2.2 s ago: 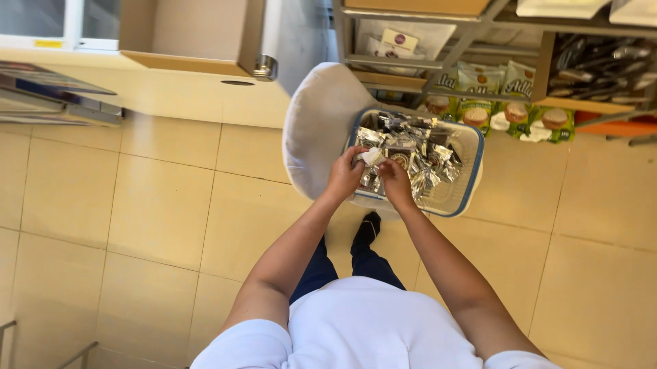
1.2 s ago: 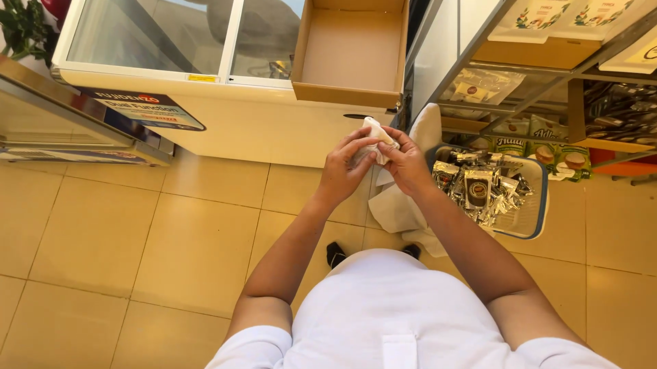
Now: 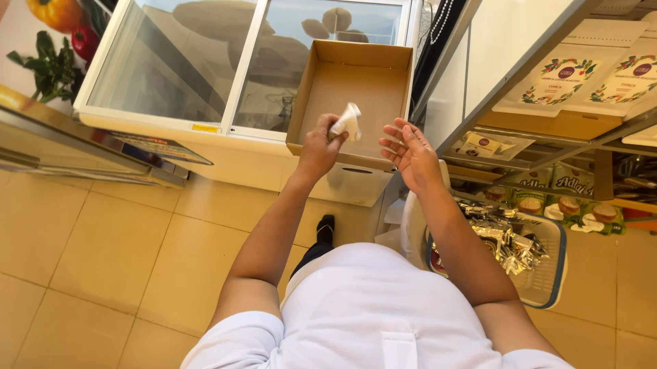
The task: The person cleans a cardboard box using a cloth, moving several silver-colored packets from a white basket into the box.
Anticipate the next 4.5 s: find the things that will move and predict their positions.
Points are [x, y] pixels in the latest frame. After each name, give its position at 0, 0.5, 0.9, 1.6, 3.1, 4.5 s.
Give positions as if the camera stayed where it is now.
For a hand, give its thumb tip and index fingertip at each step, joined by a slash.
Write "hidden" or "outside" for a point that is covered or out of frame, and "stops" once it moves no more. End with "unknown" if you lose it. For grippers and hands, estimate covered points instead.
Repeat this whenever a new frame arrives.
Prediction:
small white cloth: [348, 122] [353, 85] [371, 84] [396, 85] [363, 140] [302, 125]
left hand: [348, 136]/[341, 122] [347, 92]/[347, 79] [361, 88]/[367, 75] [388, 94]/[396, 86] [352, 144]/[361, 144] [293, 119]/[305, 123]
right hand: [409, 129]/[399, 121] [402, 95]/[420, 95] [401, 94]/[413, 93] [407, 95]/[411, 89] [388, 108]/[395, 100] [342, 100]/[343, 91]

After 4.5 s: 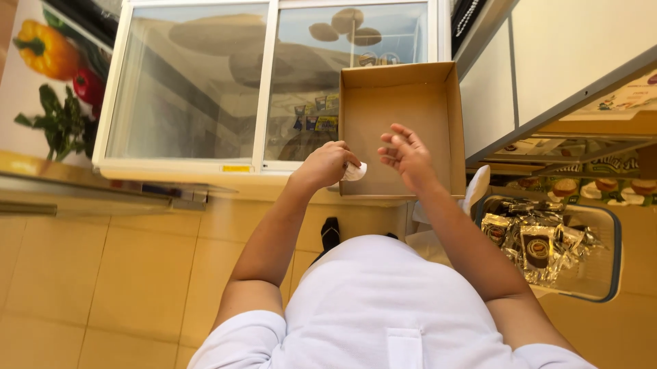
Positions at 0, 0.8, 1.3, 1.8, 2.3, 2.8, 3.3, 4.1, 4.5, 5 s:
small white cloth: [354, 171] [379, 147] [374, 110] [369, 67] [438, 82] [404, 97] [430, 123] [415, 182] [390, 178] [419, 170]
open brown cardboard box: [400, 130] [400, 130] [400, 130] [402, 130] [397, 135] [397, 140] [397, 140] [390, 134] [382, 126] [379, 107]
left hand: [343, 165]/[357, 168] [369, 147]/[374, 152] [364, 118]/[368, 110] [363, 88]/[368, 63] [429, 100]/[442, 80] [403, 108]/[402, 96] [428, 120]/[439, 117] [404, 183]/[415, 184] [376, 180]/[390, 173] [403, 180]/[422, 171]
right hand: [397, 138]/[396, 127] [400, 147]/[407, 141] [413, 130]/[424, 121] [448, 118]/[463, 106] [444, 117]/[459, 105] [452, 122]/[467, 107] [460, 116]/[467, 109] [433, 162]/[446, 158] [425, 180]/[428, 175] [426, 196]/[443, 174]

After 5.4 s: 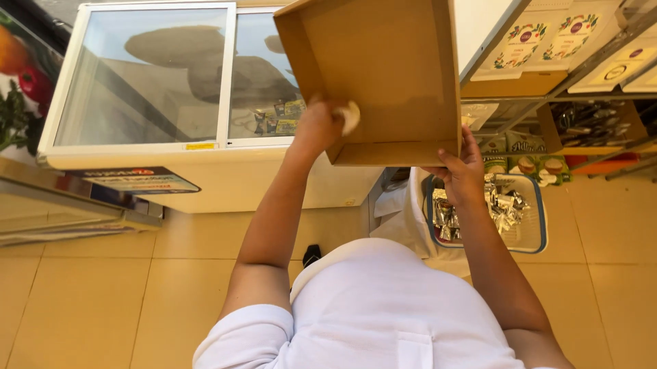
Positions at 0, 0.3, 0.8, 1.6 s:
small white cloth: [348, 117] [334, 87] [417, 190] [340, 179]
open brown cardboard box: [375, 77] [386, 106] [371, 124] [327, 103]
left hand: [340, 121]/[346, 112] [326, 109]/[329, 88] [408, 189]/[417, 172] [328, 191]/[340, 180]
right hand: [439, 153]/[461, 127] [458, 185]/[480, 154] [448, 200]/[472, 173] [393, 185]/[416, 158]

